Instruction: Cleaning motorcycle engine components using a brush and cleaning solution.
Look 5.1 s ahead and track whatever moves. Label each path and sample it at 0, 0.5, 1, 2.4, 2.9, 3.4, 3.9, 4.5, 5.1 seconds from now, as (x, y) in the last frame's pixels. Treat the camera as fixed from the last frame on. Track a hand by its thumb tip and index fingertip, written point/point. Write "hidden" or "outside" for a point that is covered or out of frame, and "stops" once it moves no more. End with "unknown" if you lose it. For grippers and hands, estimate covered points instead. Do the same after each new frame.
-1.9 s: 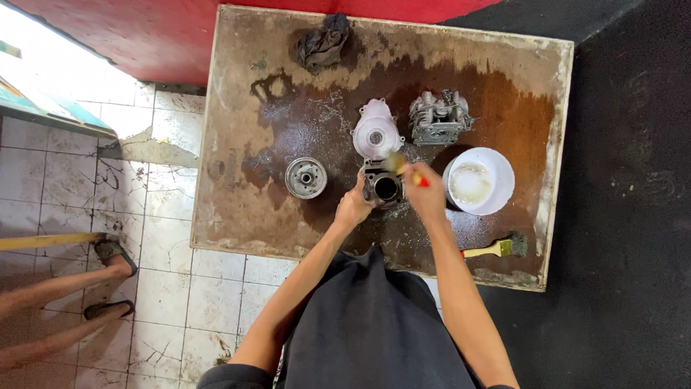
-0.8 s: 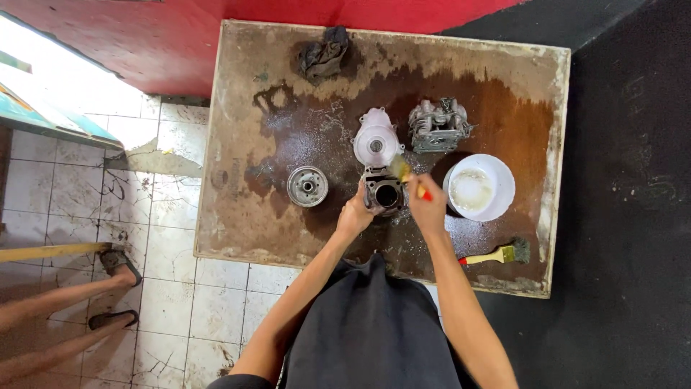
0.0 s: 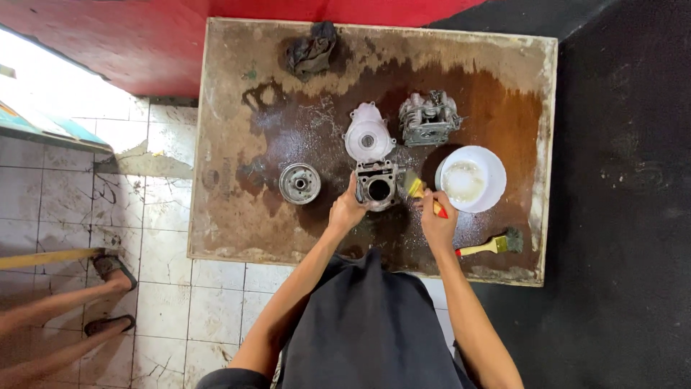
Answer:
yellow paintbrush with red-tipped handle: (424, 196) (399, 229) (423, 214) (434, 206) (412, 216) (391, 206) (389, 176) stops
left hand: (373, 205)/(351, 170) (373, 208)/(371, 175) (370, 202)/(358, 169) (374, 199)/(355, 180) stops
right hand: (427, 192)/(423, 201) (400, 230)/(397, 235) (425, 213)/(419, 215) (440, 205)/(437, 207) (414, 212)/(411, 218) (387, 207)/(392, 211) (385, 177)/(391, 180) stops

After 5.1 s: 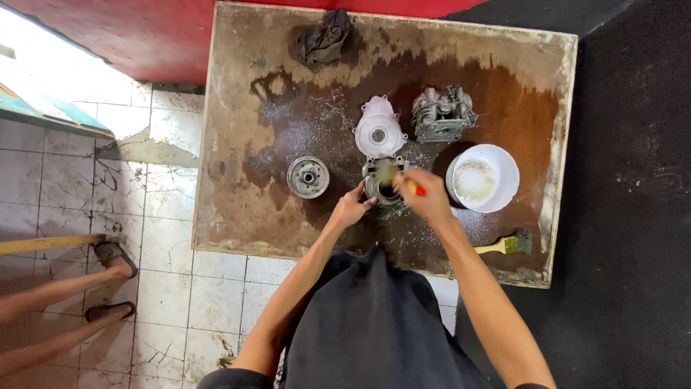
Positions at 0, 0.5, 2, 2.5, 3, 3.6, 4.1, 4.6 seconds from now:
yellow paintbrush with red-tipped handle: (399, 179) (399, 199) (431, 195) (410, 217) (429, 207) (415, 213) (422, 202) (427, 204)
left hand: (375, 199)/(364, 178) (376, 198)/(361, 180) (374, 200)/(358, 180) (374, 199)/(362, 176) (373, 198)/(359, 177) (375, 199)/(361, 176) (372, 198)/(359, 175) (393, 189)/(365, 173)
right hand: (399, 179)/(401, 181) (396, 202)/(393, 205) (432, 193)/(429, 199) (410, 210)/(412, 221) (437, 201)/(433, 210) (416, 207)/(414, 215) (428, 190)/(430, 205) (433, 195)/(432, 208)

